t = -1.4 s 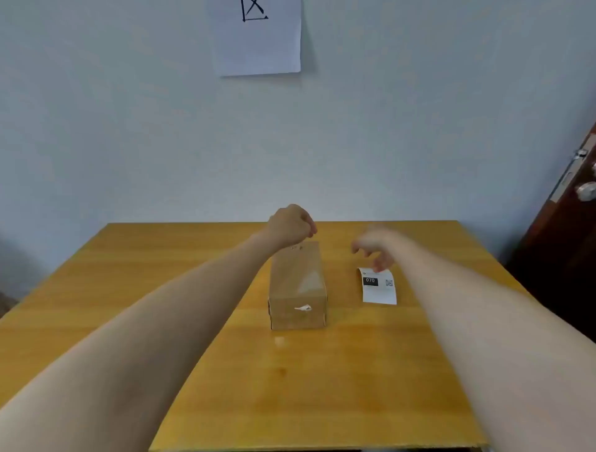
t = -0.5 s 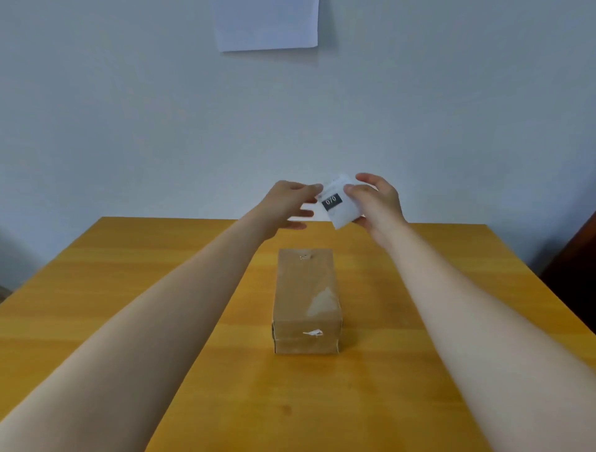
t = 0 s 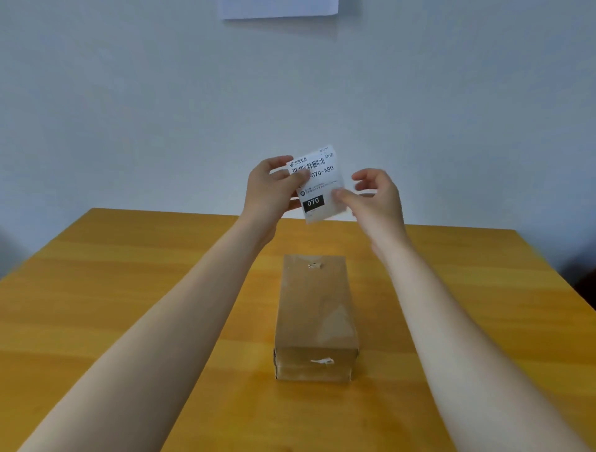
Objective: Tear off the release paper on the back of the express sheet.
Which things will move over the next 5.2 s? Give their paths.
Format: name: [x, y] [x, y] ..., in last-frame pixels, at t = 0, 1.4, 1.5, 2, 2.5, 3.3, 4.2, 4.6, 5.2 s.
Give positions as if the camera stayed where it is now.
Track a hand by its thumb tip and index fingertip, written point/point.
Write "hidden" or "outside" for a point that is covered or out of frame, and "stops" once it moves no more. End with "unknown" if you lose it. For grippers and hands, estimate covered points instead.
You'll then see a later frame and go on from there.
white printed shipping label: [318, 183] [325, 212] [326, 211] [328, 211] [329, 210] [330, 213] [333, 211] [336, 205] [341, 196]
white release paper: hidden hidden hidden hidden hidden hidden [318, 220] [317, 212] [319, 203]
left hand: [304, 173]/[294, 164] [320, 201]/[323, 211] [320, 202]/[325, 210] [323, 202]/[328, 208] [324, 203]/[330, 206] [322, 205]/[329, 211] [317, 205]/[321, 211] [312, 202]/[317, 208] [303, 200]/[309, 204]
right hand: [338, 188]/[351, 177] [333, 203]/[331, 206] [333, 202]/[333, 206] [338, 202]/[335, 203] [338, 203]/[336, 203] [341, 202]/[337, 204] [348, 199]/[341, 204] [355, 197]/[347, 202] [367, 194]/[359, 200]

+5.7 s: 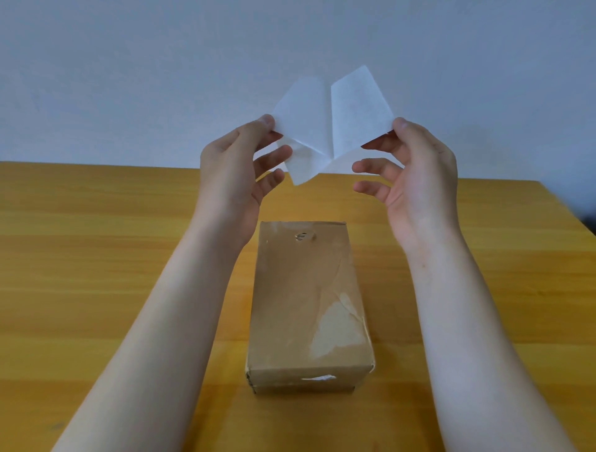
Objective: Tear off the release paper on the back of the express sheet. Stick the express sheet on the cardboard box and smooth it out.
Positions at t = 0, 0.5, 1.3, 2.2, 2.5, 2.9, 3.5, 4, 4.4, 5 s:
white printed shipping label: [356, 116] [361, 121] [374, 126] [346, 147] [335, 138] [313, 149] [311, 186] [316, 209] [308, 248] [314, 251]
white release paper: [303, 129] [298, 132] [261, 137] [188, 210] stops
left hand: [270, 126]/[279, 131] [259, 124]/[263, 128] [229, 131]/[233, 135] [298, 142]/[303, 124] [339, 156]/[321, 120] [303, 151]/[313, 132] [300, 181]/[313, 163] [299, 210]/[298, 210] [292, 232]/[281, 234] [288, 241]/[278, 252]
right hand: [392, 127]/[378, 134] [401, 132]/[390, 136] [415, 138]/[406, 141] [392, 136]/[373, 139] [370, 128]/[349, 133] [343, 150]/[339, 145] [327, 172]/[342, 180] [334, 205]/[341, 204] [330, 237]/[342, 216] [336, 252]/[341, 252]

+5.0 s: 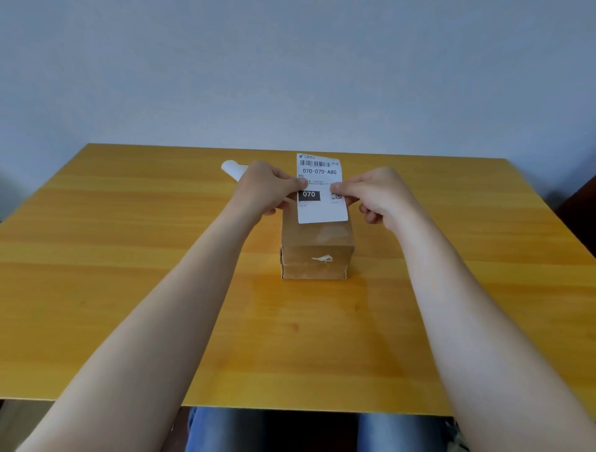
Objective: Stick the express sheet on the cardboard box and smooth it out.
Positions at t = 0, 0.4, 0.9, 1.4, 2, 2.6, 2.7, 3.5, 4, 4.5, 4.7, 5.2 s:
white printed shipping label: [320, 187] [318, 195] [317, 202] [316, 203] [317, 203] [317, 203] [316, 203] [323, 203] [324, 212] stops
left hand: [305, 179]/[299, 188] [304, 188]/[296, 194] [305, 193]/[295, 200] [307, 195]/[292, 200] [309, 196]/[292, 200] [310, 196]/[292, 199] [309, 197]/[292, 199] [314, 195]/[287, 190] [333, 201]/[302, 191] [322, 202]/[297, 192] [318, 202]/[300, 195] [312, 204]/[303, 197]
right hand: [334, 187]/[337, 190] [333, 187]/[336, 195] [327, 195]/[340, 207] [324, 197]/[333, 205] [325, 199]/[334, 204] [325, 198]/[335, 203] [325, 199]/[335, 204] [326, 186]/[349, 174] [324, 197]/[350, 179] [321, 203]/[349, 181] [329, 201]/[351, 181] [339, 201]/[352, 179]

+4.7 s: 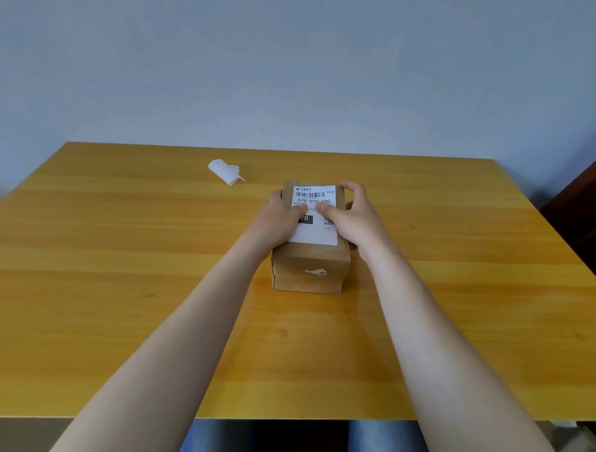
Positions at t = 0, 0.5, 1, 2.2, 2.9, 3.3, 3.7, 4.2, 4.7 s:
left hand: [307, 203]/[289, 196] [300, 205]/[292, 197] [313, 201]/[285, 199] [307, 195]/[282, 199] [309, 205]/[283, 204] [309, 195]/[282, 204] [296, 188]/[279, 200] [310, 207]/[299, 209] [310, 200]/[290, 211]
right hand: [318, 202]/[340, 181] [327, 202]/[341, 179] [310, 199]/[337, 179] [317, 194]/[338, 183] [318, 208]/[341, 184] [311, 194]/[340, 186] [329, 191]/[335, 185] [314, 210]/[338, 181] [310, 201]/[337, 182]

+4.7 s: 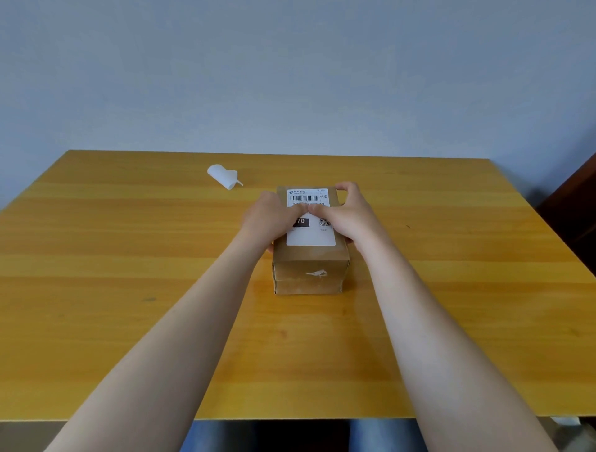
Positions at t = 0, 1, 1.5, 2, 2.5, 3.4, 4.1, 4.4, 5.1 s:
left hand: [307, 203]/[287, 214] [304, 192]/[285, 206] [308, 206]/[294, 210] [308, 196]/[284, 210] [304, 186]/[287, 205] [308, 198]/[293, 210] [309, 198]/[287, 211] [306, 194]/[284, 208] [300, 186]/[292, 207]
right hand: [307, 204]/[333, 185] [320, 193]/[334, 183] [313, 210]/[335, 183] [310, 195]/[335, 183] [314, 183]/[335, 183] [312, 201]/[329, 187] [310, 198]/[334, 190] [310, 193]/[335, 192] [316, 182]/[331, 194]

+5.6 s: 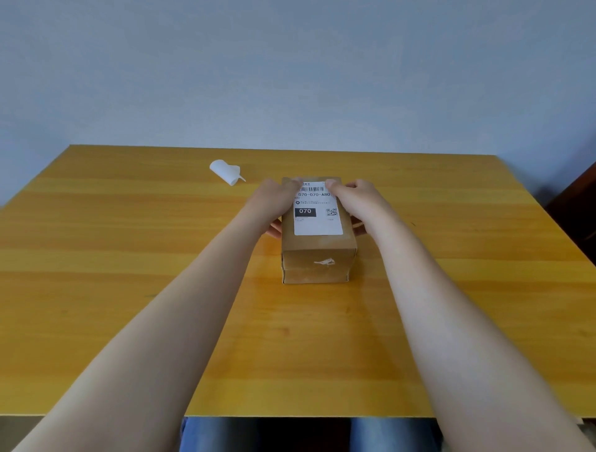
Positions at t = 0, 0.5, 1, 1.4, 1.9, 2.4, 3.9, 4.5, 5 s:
white printed shipping label: [318, 207] [316, 209] [316, 210] [316, 209] [312, 212] [319, 214] [304, 218] [307, 218] [309, 218]
brown cardboard box: [318, 230] [315, 232] [316, 233] [315, 231] [307, 236] [319, 234] [303, 235] [307, 234] [309, 234]
left hand: [300, 181]/[294, 200] [317, 199]/[289, 199] [310, 214]/[287, 205] [306, 215]/[289, 203] [309, 203]/[295, 183] [304, 234]/[290, 181] [296, 203]/[277, 199] [308, 217]/[281, 201] [304, 196]/[279, 198]
right hand: [328, 181]/[338, 192] [311, 202]/[337, 197] [322, 219]/[339, 201] [324, 207]/[338, 199] [311, 205]/[320, 176] [318, 204]/[326, 182] [312, 205]/[330, 180] [307, 215]/[335, 180] [315, 198]/[331, 185]

